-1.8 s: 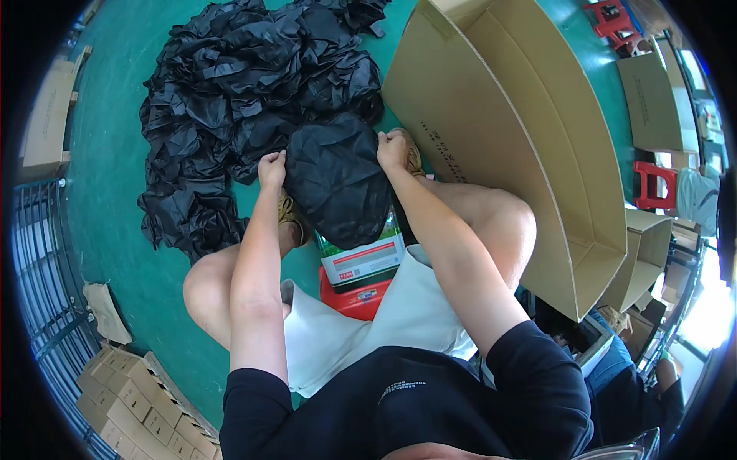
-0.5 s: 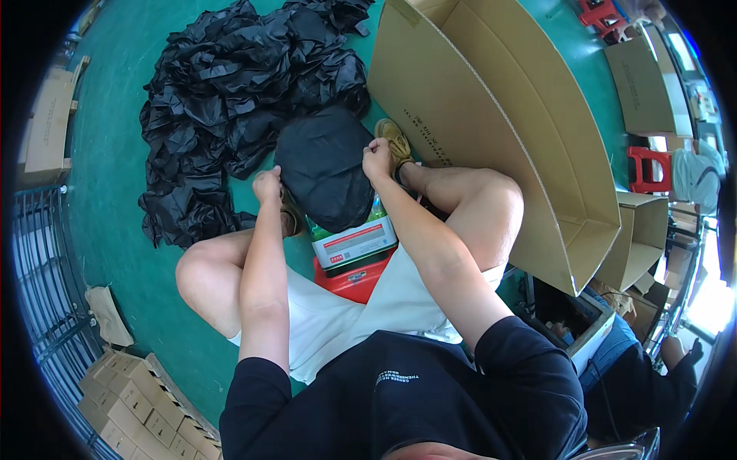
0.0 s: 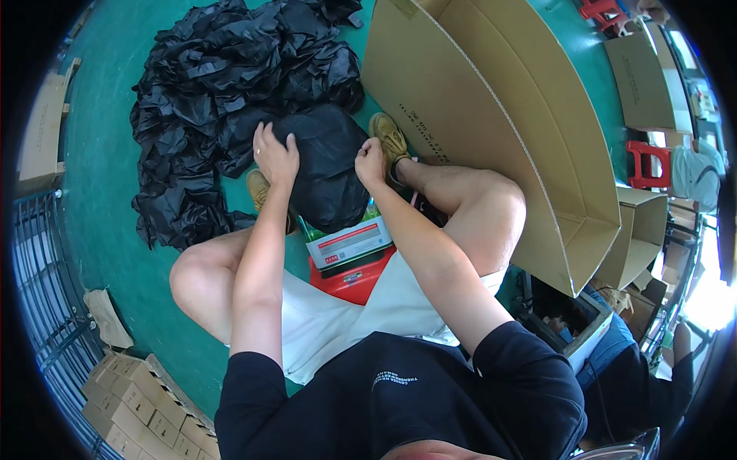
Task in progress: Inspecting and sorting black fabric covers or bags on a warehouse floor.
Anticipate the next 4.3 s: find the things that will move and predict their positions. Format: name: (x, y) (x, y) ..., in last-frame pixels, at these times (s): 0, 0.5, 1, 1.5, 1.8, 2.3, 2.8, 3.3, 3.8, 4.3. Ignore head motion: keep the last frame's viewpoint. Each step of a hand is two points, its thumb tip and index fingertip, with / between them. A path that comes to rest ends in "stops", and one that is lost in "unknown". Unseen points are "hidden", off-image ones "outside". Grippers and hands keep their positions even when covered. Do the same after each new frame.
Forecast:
black fabric cover: hidden hidden hidden hidden hidden (216, 254) (210, 253) (146, 197) (279, 121) (268, 109)
right hand: (363, 151)/(366, 146) (331, 173)/(330, 142) (354, 175)/(352, 159) (390, 131)/(389, 122) (384, 121)/(379, 107) (386, 130)/(384, 116) (341, 129)/(339, 112) (324, 136)/(320, 116) (278, 80)/(298, 26) (277, 72)/(272, 62)

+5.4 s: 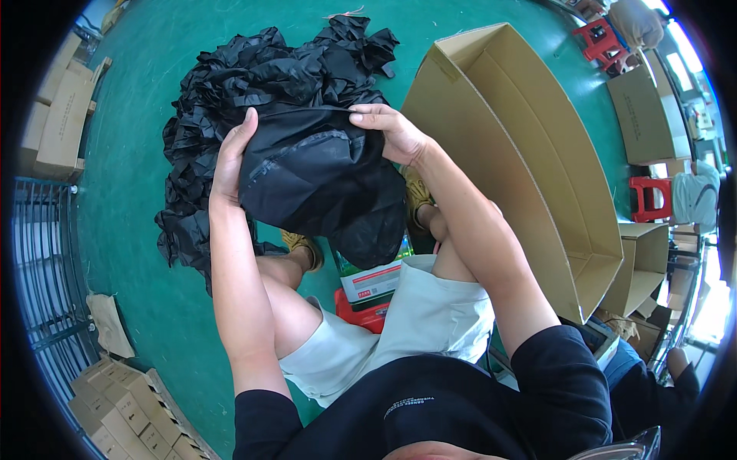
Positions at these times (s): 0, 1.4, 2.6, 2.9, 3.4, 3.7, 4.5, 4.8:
black fabric cover: (309, 167) (315, 147) (325, 108) (334, 120) (341, 114) (341, 128) (360, 202) (351, 201)
left hand: (248, 107)/(283, 119) (232, 116)/(254, 107) (225, 119)/(245, 87) (266, 115)/(260, 103) (278, 109)/(276, 91) (285, 116)/(289, 108) (327, 191)/(314, 194) (323, 212)/(307, 217)
right hand: (354, 114)/(341, 120) (371, 89)/(357, 97) (415, 69)/(392, 56) (401, 75)/(371, 71) (388, 80)/(367, 79) (385, 93)/(371, 97) (387, 188)/(393, 189) (385, 206)/(388, 206)

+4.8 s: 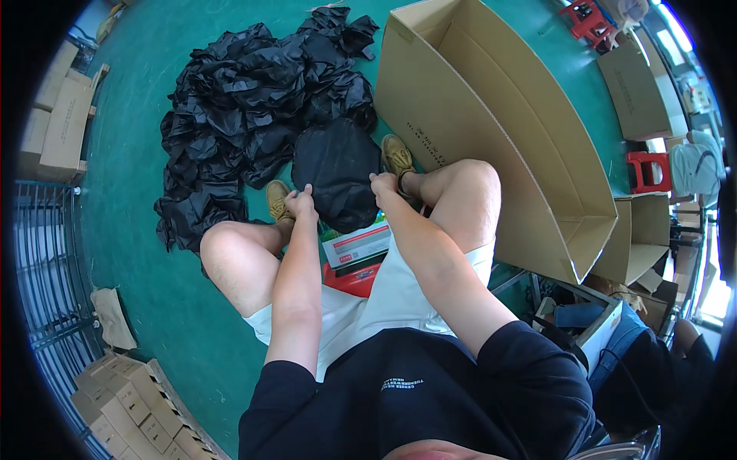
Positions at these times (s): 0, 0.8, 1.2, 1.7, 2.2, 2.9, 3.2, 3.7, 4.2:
black fabric cover: hidden hidden hidden hidden hidden hidden hidden (237, 164) (211, 145)
left hand: (310, 184)/(295, 190) (325, 213)/(317, 215) (281, 150)/(271, 143) (309, 114)/(311, 101) (314, 111)/(320, 100) (307, 130)/(311, 116) (219, 112)/(225, 105) (253, 157)/(242, 157) (196, 134)/(193, 129)
right hand: (370, 175)/(374, 176) (345, 137)/(353, 128) (344, 138)/(345, 126) (320, 131)/(317, 124) (321, 130)/(322, 125) (317, 143)/(321, 137) (321, 143)/(328, 135) (346, 139)/(351, 132) (338, 145)/(341, 136)

